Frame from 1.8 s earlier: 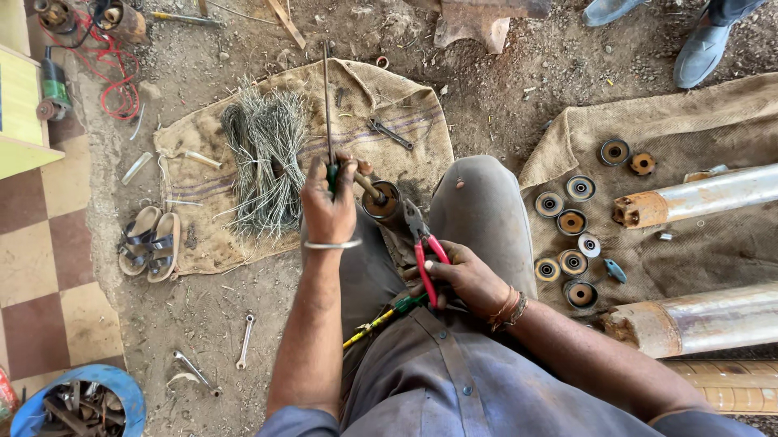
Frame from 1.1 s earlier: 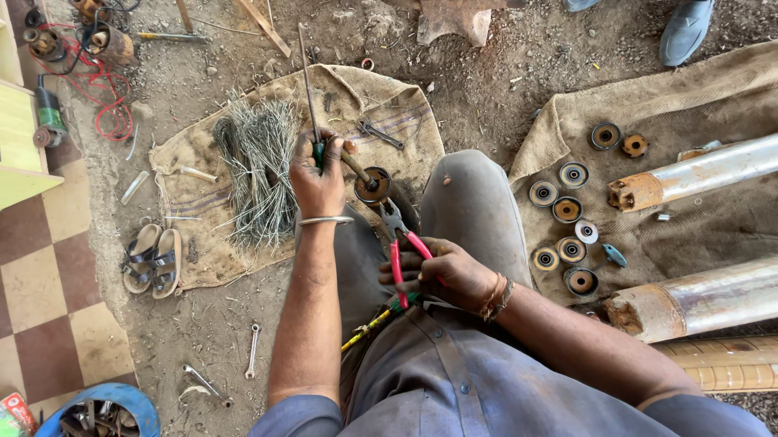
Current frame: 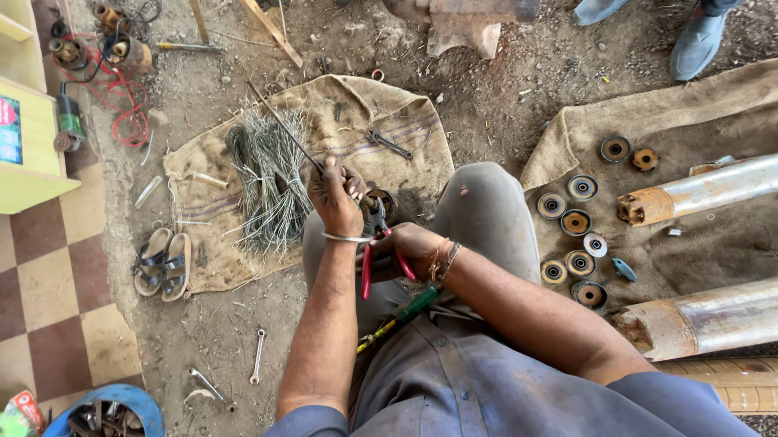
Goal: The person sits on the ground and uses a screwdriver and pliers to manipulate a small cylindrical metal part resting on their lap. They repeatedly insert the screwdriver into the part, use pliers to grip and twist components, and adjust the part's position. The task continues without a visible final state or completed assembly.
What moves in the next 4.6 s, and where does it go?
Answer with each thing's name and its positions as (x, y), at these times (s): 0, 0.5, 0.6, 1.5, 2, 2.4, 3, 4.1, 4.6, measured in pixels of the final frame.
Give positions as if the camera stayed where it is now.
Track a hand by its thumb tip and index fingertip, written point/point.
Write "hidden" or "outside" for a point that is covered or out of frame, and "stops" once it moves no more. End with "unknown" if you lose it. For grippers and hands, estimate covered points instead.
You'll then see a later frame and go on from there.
red-handled pliers: (379, 243) (397, 252) (405, 259) (405, 252) (410, 256) (408, 260) (403, 265) (399, 265) (416, 277)
green-handled screwdriver with bare steel shaft: (299, 144) (340, 172) (350, 152) (348, 154) (349, 158) (334, 208) (387, 277) (331, 220) (327, 145)
cylindrical metal part with shaft: (378, 204) (399, 219) (400, 216) (396, 220) (395, 221) (394, 223) (388, 226) (383, 228) (381, 207)
left hand: (328, 164)/(338, 180) (364, 183)/(373, 192) (375, 177)/(382, 187) (372, 183)/(386, 189) (371, 185)/(384, 189) (339, 206)/(355, 200) (367, 268)/(376, 303) (355, 239)/(340, 243) (344, 150)/(341, 149)
right hand: (372, 246)/(365, 252) (395, 261)/(382, 264) (403, 271)/(389, 272) (405, 261)/(394, 267) (407, 257)/(401, 269) (407, 265)/(402, 280) (402, 270)/(397, 281) (398, 272)/(392, 280) (426, 298)/(408, 292)

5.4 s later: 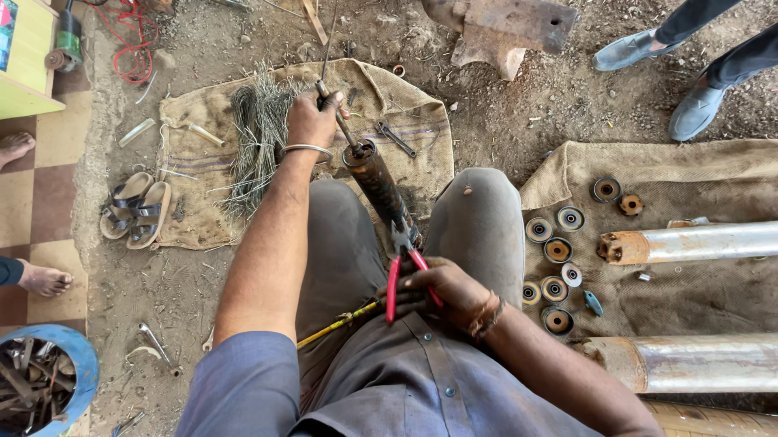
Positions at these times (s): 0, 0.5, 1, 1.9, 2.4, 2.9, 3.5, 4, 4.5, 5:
red-handled pliers: (404, 257) (373, 193) (379, 192) (388, 221) (402, 222) (406, 217) (392, 192) (388, 197) (391, 182) (393, 183)
green-handled screwdriver with bare steel shaft: (325, 70) (340, 80) (353, 86) (363, 130) (389, 135) (393, 129) (380, 121) (395, 107) (384, 102) (383, 114)
cylindrical metal part with shaft: (376, 182) (371, 171) (377, 172) (379, 188) (392, 186) (400, 179) (383, 153) (380, 149) (372, 149) (376, 157)
left hand: (338, 96)/(338, 103) (355, 106)/(347, 110) (367, 116)/(366, 122) (374, 155)/(377, 161) (394, 167)/(393, 170) (402, 156)/(400, 160) (382, 133)/(384, 144) (389, 124)/(375, 136) (380, 116)/(369, 126) (383, 119)/(377, 130)
right hand: (405, 281)/(393, 272) (389, 220)/(359, 202) (391, 215)/(366, 202) (386, 220)/(382, 231) (391, 238)/(397, 237) (394, 229)/(403, 231) (380, 204)/(391, 211) (371, 202)/(411, 180) (400, 204)/(406, 168) (403, 204)/(408, 168)

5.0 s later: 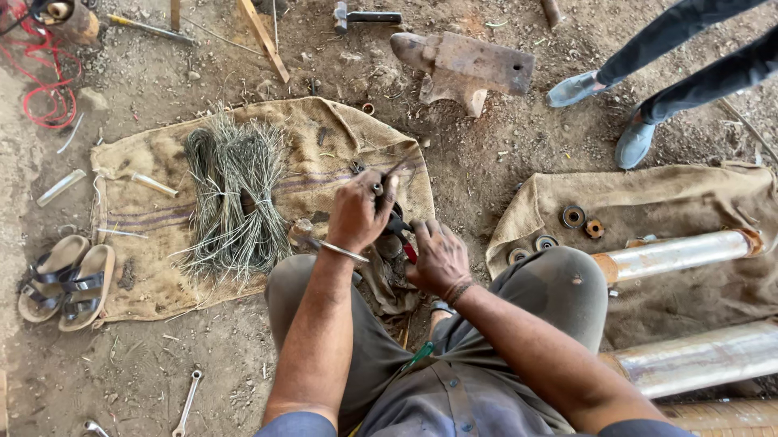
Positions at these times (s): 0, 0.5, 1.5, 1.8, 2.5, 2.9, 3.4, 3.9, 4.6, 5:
red-handled pliers: (402, 238) (404, 234) (388, 241) (383, 241) (386, 256) (390, 258) (396, 255) (391, 251) (383, 255) (387, 247)
green-handled screwdriver with bare steel shaft: (391, 174) (384, 172) (373, 176) (367, 182) (383, 177) (387, 182) (310, 176) (320, 187) (333, 200) (333, 200)
left hand: (394, 179)/(385, 189) (391, 177)/(382, 184) (384, 195)/(367, 175) (373, 200)/(363, 194) (382, 199)/(374, 204) (383, 209)/(377, 212) (319, 184)/(330, 194) (339, 217)/(331, 219) (385, 246)/(404, 250) (394, 252)/(408, 252)
right hand: (415, 259)/(417, 222) (413, 252)/(414, 216) (402, 247)/(408, 208) (381, 261)/(398, 227) (390, 261)/(381, 261) (393, 267)/(378, 254) (399, 267)/(382, 246) (393, 258)/(379, 249) (397, 243)/(393, 238) (414, 255)/(409, 252)

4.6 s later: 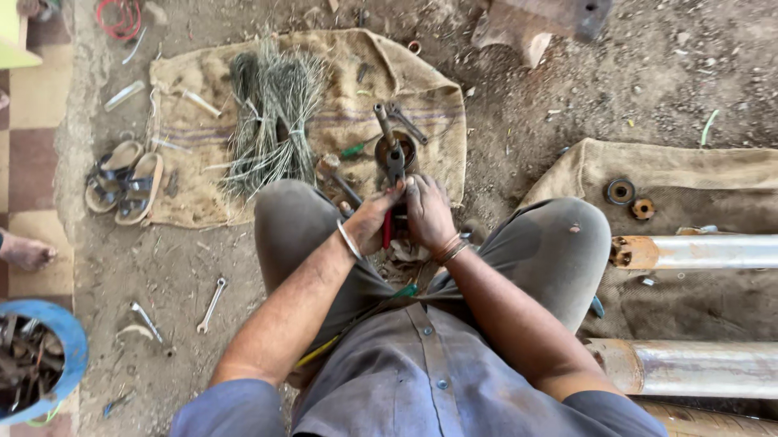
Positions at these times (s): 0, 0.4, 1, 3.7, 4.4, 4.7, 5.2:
dark steel spanners: (408, 125) (408, 125) (408, 125) (399, 62) (475, 11) hidden hidden
flat steel bar: hidden hidden (396, 280) hidden hidden hidden (438, 220)
left hand: (398, 184)/(418, 192) (406, 192)/(421, 195) (406, 184)/(424, 188) (396, 185)/(398, 186) (400, 201)/(409, 198) stops
right hand: (412, 185)/(409, 180) (431, 203)/(427, 200) (397, 296)/(384, 280) (399, 101)/(402, 96) (507, 28)/(492, 26) (524, 151)/(480, 127) (453, 229)/(440, 207)

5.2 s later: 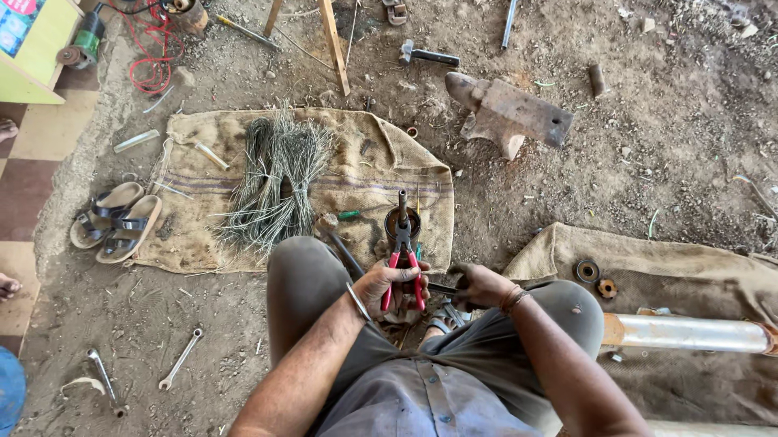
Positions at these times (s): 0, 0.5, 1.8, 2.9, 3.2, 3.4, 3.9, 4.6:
red-handled pliers: (402, 257) (405, 263) (407, 265) (409, 274) (407, 268) (405, 265) (408, 268) (408, 273)
cylindrical metal part with shaft: (402, 225) (405, 229) (407, 232) (410, 239) (407, 234) (405, 232) (409, 235) (408, 239)
flat steel bar: (440, 289) (429, 256) (421, 257) (430, 261) (435, 275) (430, 270) (429, 262) (444, 298)
left hand: (414, 270)/(424, 267) (418, 277)/(428, 275) (419, 279)/(425, 280) (422, 287)/(427, 288) (421, 281)/(425, 283) (421, 281)/(426, 284) (423, 287)/(429, 289) (423, 288)/(428, 288)
right hand: (455, 299)/(442, 276) (435, 259)/(438, 260) (438, 266)/(442, 271) (440, 252)/(441, 256) (443, 263)/(445, 269) (448, 274)/(444, 276) (443, 268)/(444, 269) (455, 284)/(458, 287)

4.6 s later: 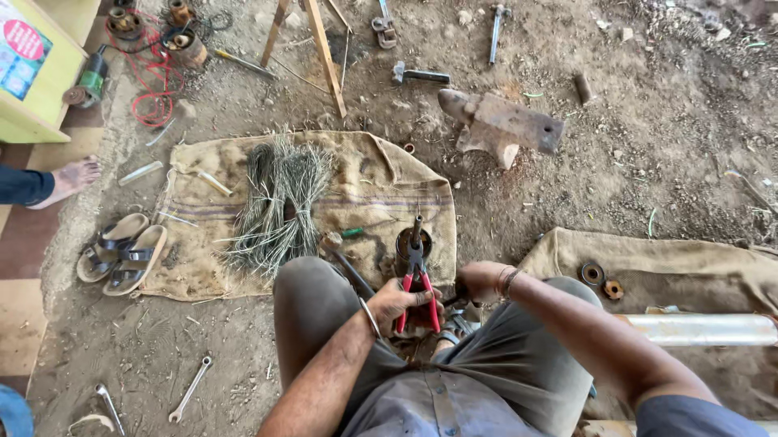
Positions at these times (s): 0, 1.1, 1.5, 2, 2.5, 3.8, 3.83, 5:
red-handled pliers: (416, 277) (413, 277) (416, 276) (417, 276) (412, 278) (395, 255) (395, 255) (399, 261)
flat steel bar: (452, 301) (439, 277) (428, 267) (433, 264) (456, 286) (420, 188) (419, 188) (432, 267)
left hand: (431, 291)/(436, 291) (428, 289)/(432, 290) (430, 294)/(433, 297) (431, 296)/(432, 299) (425, 301)/(427, 303) (395, 281)/(392, 272) (395, 282)/(392, 274) (399, 290)/(390, 285)
right hand: (463, 286)/(465, 289) (444, 266)/(441, 270) (444, 280)/(446, 279) (449, 280)/(450, 279) (474, 292)/(473, 294) (421, 218)/(418, 205) (421, 218)/(417, 205) (440, 281)/(440, 280)

